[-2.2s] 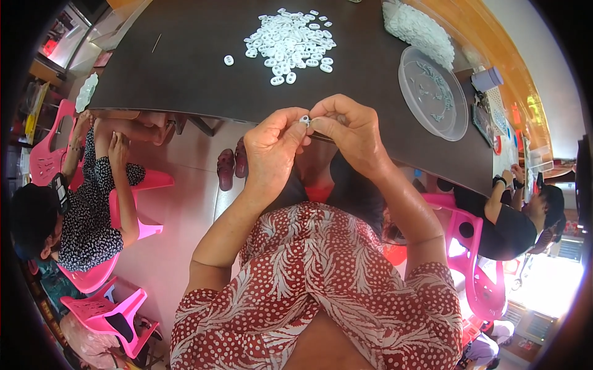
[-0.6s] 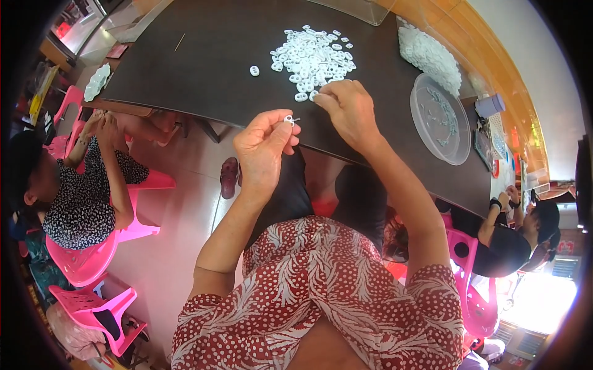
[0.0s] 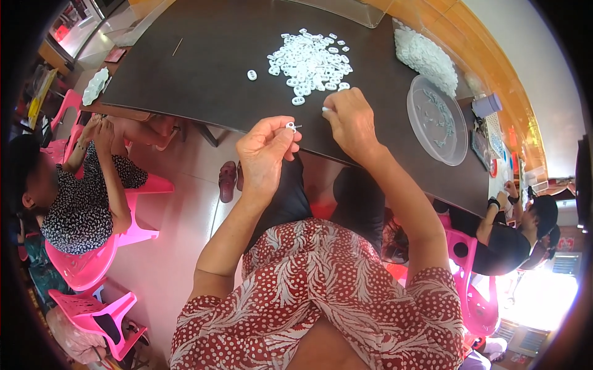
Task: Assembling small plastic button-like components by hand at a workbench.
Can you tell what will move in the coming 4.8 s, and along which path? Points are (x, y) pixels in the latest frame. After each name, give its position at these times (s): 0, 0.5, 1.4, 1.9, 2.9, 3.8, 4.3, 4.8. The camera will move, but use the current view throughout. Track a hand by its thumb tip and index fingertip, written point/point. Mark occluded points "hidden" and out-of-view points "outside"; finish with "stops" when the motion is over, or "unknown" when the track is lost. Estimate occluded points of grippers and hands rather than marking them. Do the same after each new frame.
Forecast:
small white plastic insert: (291, 126) (298, 125) (312, 124) (305, 125) hidden (307, 133) (311, 135) (315, 137)
white oval two-hole plastic shell: (325, 109) (337, 121) (328, 134) (321, 136) (322, 126) (313, 130) stops
tiny metal spring: (298, 127) (306, 126) (320, 125) (314, 125) (314, 129) hidden hidden hidden
right hand: (328, 111)/(330, 105) (353, 120)/(350, 112) (332, 138)/(330, 129) (327, 133)/(324, 127) (329, 126)/(326, 118) (322, 131)/(317, 126) (322, 133)/(317, 128) (318, 143)/(316, 130)

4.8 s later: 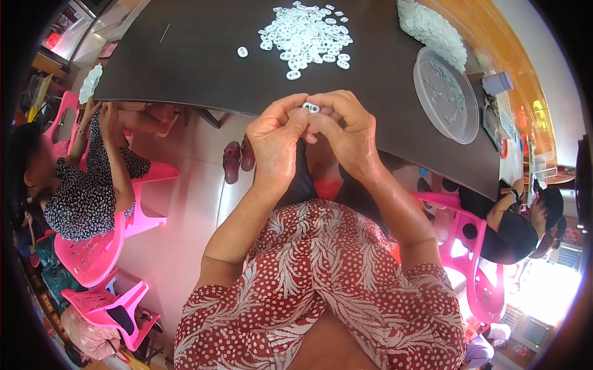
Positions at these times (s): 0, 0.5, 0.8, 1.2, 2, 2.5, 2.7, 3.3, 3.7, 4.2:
small white plastic insert: (313, 111) (317, 113) (317, 112) (310, 114) (310, 125) hidden hidden hidden hidden hidden
white oval two-hole plastic shell: (311, 107) (317, 106) (317, 106) (310, 108) (310, 120) (346, 105) (403, 66) hidden hidden hidden
white oval two-hole plastic shell: (243, 52) (243, 52) (243, 52) (243, 52) (243, 52) (243, 52) (243, 52) (299, 69) (307, 74) (307, 74)
left hand: (305, 109)/(307, 96) (308, 107)/(311, 96) (311, 109)/(312, 92) (299, 111)/(303, 99) (302, 125)/(304, 111) (283, 93)/(285, 80) (234, 56)/(235, 46) (284, 74)/(291, 65) (294, 66)/(300, 60) (289, 64)/(293, 61)
right hand: (317, 117)/(314, 103) (319, 120)/(322, 101) (320, 119)/(324, 100) (309, 123)/(318, 102) (301, 127)/(315, 110) (348, 110)/(354, 100) (409, 69)/(412, 64) (460, 28)/(462, 21) (459, 74)/(460, 68) (452, 94)/(452, 89)

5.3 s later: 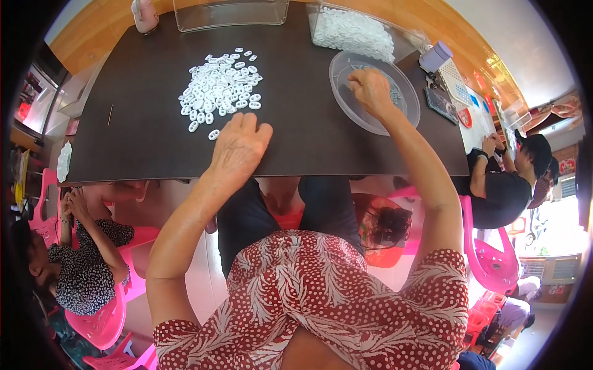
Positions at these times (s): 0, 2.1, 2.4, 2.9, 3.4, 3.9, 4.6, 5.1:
small white plastic insert: hidden (251, 146) (250, 150) (249, 155) (239, 155) (229, 159) (202, 157) (212, 152)
tiny metal spring: hidden (258, 147) (257, 150) (255, 153) (245, 157) (228, 155) (207, 153) (217, 148)
left hand: (252, 139)/(260, 134) (255, 151)/(254, 137) (251, 156)/(250, 145) (250, 159)/(247, 151) (241, 158)/(240, 151) (233, 163)/(231, 154) (204, 160)/(202, 149) (215, 155)/(212, 144)
right hand: (351, 83)/(351, 80) (264, 150)/(261, 140) (262, 154)/(262, 143) (259, 156)/(259, 148) (251, 155)/(250, 149) (240, 156)/(243, 156) (223, 130)/(224, 125) (233, 138)/(233, 137)

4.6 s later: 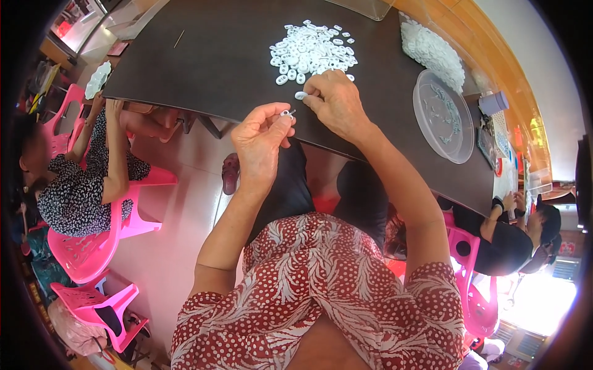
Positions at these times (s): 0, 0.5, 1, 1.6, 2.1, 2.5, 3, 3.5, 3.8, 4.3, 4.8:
white oval two-hole plastic shell: (301, 95) (318, 104) (319, 109) (315, 115) (309, 111) (313, 113) (312, 117) (312, 121) (311, 125) (308, 129) (311, 132)
small white plastic insert: (285, 114) (301, 113) (307, 118) (309, 120) (311, 119) (314, 122) (313, 124) (311, 128) (310, 131) hidden hidden
tiny metal spring: (293, 112) (308, 111) (313, 117) hidden hidden hidden hidden hidden hidden hidden hidden
left hand: (288, 117)/(289, 106) (304, 117)/(303, 105) (312, 122)/(310, 112) (311, 123)/(313, 106) (307, 116)/(308, 102) (307, 117)/(310, 103) (306, 120)/(308, 104) (304, 123)/(308, 109) (302, 125)/(308, 117) (296, 130)/(303, 122) (299, 134)/(304, 127)
right hand: (308, 96)/(311, 92) (326, 108)/(324, 107) (327, 114)/(325, 113) (324, 121)/(325, 119) (318, 127)/(319, 111) (319, 129)/(321, 113) (317, 130)/(319, 117) (314, 134)/(318, 117) (312, 136)/(317, 119) (306, 140)/(313, 122) (307, 135)/(316, 125)

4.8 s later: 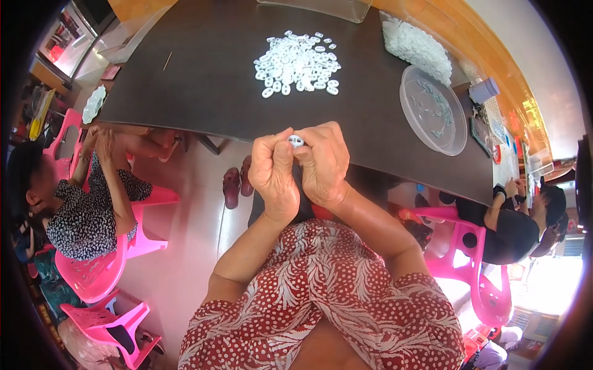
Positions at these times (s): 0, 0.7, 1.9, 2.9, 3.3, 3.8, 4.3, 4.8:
white oval two-hole plastic shell: (296, 141) (316, 133) hidden hidden hidden hidden hidden hidden
small white plastic insert: hidden hidden hidden (284, 42) (284, 42) (284, 42) (270, 46) hidden
pile of white plastic parts: (297, 62) (297, 62) (303, 62) (318, 77) (329, 73) stops
left hand: (284, 144)/(290, 136) (305, 132)/(311, 129) (298, 73)/(290, 57) (331, 55)/(321, 40) (290, 79)/(293, 71) (270, 63)/(270, 59) (260, 45)/(257, 44) (330, 120)/(338, 118)
right hand: (293, 144)/(300, 134) (317, 137)/(319, 132) (445, 30)/(446, 30) (458, 120)/(459, 113) (451, 130)/(451, 124) (451, 132)/(450, 127) (445, 125)/(442, 121) (416, 103)/(417, 105)

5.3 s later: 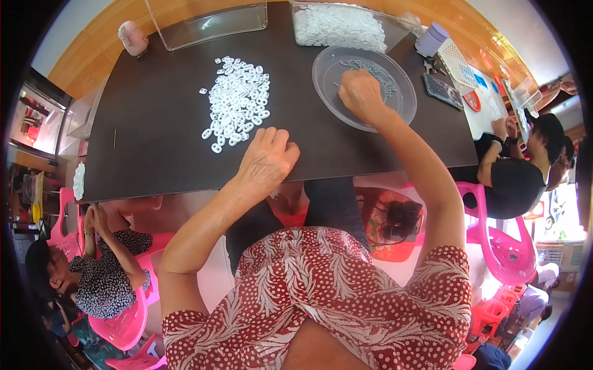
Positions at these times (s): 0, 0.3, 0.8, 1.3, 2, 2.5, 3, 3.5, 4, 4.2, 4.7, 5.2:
small white plastic insert: hidden hidden (258, 158) (248, 165) (249, 170) (246, 173) (228, 168) (222, 168) (218, 173) (217, 172) (222, 171) (226, 169)
white oval two-hole plastic shell: hidden hidden hidden hidden hidden hidden (233, 142) (233, 142) (240, 149) (243, 153) (250, 152) (254, 156)
tiny metal spring: hidden hidden (278, 153) (267, 159) (265, 164) (256, 163) (247, 162) (242, 162) (238, 166) (238, 165) (242, 163) (246, 162)
left hand: (286, 157)/(287, 150) (283, 155)/(284, 146) (267, 157)/(266, 142) (260, 161)/(261, 155) (260, 164)/(261, 162) (259, 172)/(255, 171) (240, 162)/(243, 159) (234, 163)/(238, 160) (230, 167)/(233, 163) (230, 167)/(233, 163) unknown
right hand: (345, 88)/(349, 86) (355, 100)/(356, 98) (287, 155)/(283, 147) (275, 160)/(272, 150) (271, 166)/(269, 155) (263, 169)/(263, 161) (259, 137)/(256, 129) (249, 138)/(246, 131) (251, 144)/(240, 144) (266, 147)/(253, 144) (259, 153)/(256, 145) (264, 148)/(263, 143)

